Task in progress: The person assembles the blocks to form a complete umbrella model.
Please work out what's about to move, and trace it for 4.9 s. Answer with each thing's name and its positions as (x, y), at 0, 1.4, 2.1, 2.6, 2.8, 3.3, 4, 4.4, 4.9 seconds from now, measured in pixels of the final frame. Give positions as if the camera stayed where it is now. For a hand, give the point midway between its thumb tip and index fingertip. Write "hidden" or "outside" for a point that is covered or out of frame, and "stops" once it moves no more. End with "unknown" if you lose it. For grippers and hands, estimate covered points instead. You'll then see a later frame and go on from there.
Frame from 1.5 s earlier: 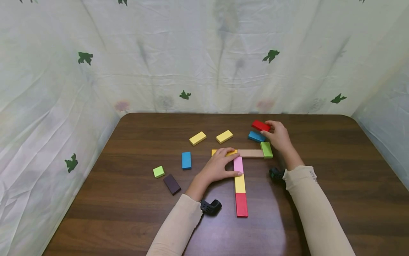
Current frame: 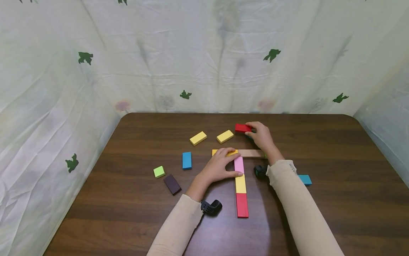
right hand: (240, 128) (238, 131) (244, 133) (243, 132) (242, 131) (241, 131) (247, 133) (250, 139) (251, 142)

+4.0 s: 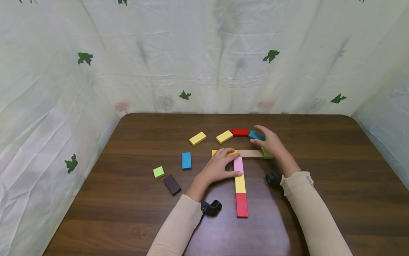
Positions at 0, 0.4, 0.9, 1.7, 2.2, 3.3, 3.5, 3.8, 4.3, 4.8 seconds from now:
blue block: (187, 161) (187, 161) (187, 161) (187, 161) hidden (187, 160) (189, 158) (193, 154) (200, 152) (203, 152)
right hand: (246, 133) (249, 140) stops

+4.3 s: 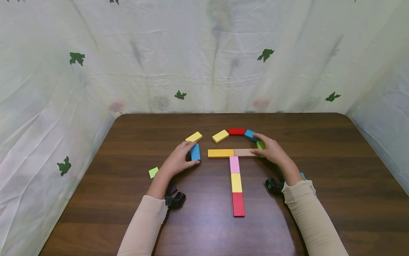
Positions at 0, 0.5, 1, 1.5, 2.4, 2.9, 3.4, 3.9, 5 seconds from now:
blue block: (196, 152) (199, 152) (202, 151) stops
yellow block: (220, 136) (220, 136) (220, 136) (220, 136) (220, 136) (220, 136) (220, 136) (220, 135) (212, 135)
left hand: (192, 152) (196, 152) (198, 151) (199, 150) (203, 148) (207, 139) (211, 137) (211, 138) (203, 133)

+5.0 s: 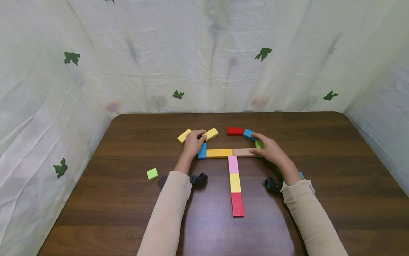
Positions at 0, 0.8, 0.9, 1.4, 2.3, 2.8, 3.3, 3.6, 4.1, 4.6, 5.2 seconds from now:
yellow block: (184, 136) (184, 136) (184, 136) (184, 136) (184, 136) (185, 136) (187, 134) (195, 131) (206, 126) (215, 126) (219, 127)
left hand: (201, 133) (197, 136) (197, 136) (196, 136) (187, 130) (177, 135) (178, 135) (186, 131) (195, 127) (204, 127) (209, 128)

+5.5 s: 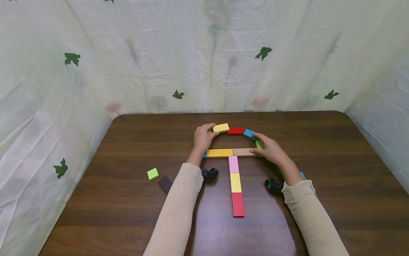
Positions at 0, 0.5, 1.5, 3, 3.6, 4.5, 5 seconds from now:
left hand: (211, 128) (210, 129) (210, 131) (187, 127) (167, 165) (163, 185) (164, 185)

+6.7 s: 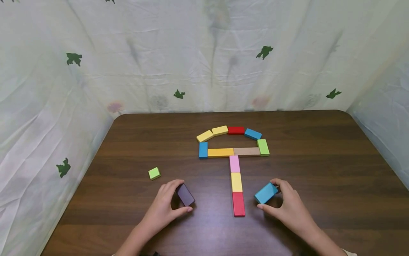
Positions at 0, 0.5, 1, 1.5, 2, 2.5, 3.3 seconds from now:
teal block: (266, 193) (253, 211) (247, 226) (243, 235) (240, 234) (235, 231) (234, 230)
dark purple block: (185, 195) (196, 205) (204, 216) stops
left hand: (182, 195) (192, 205) (201, 216) stops
right hand: (258, 193) (245, 211) (238, 228) (237, 234) (236, 230) (233, 226) (230, 226)

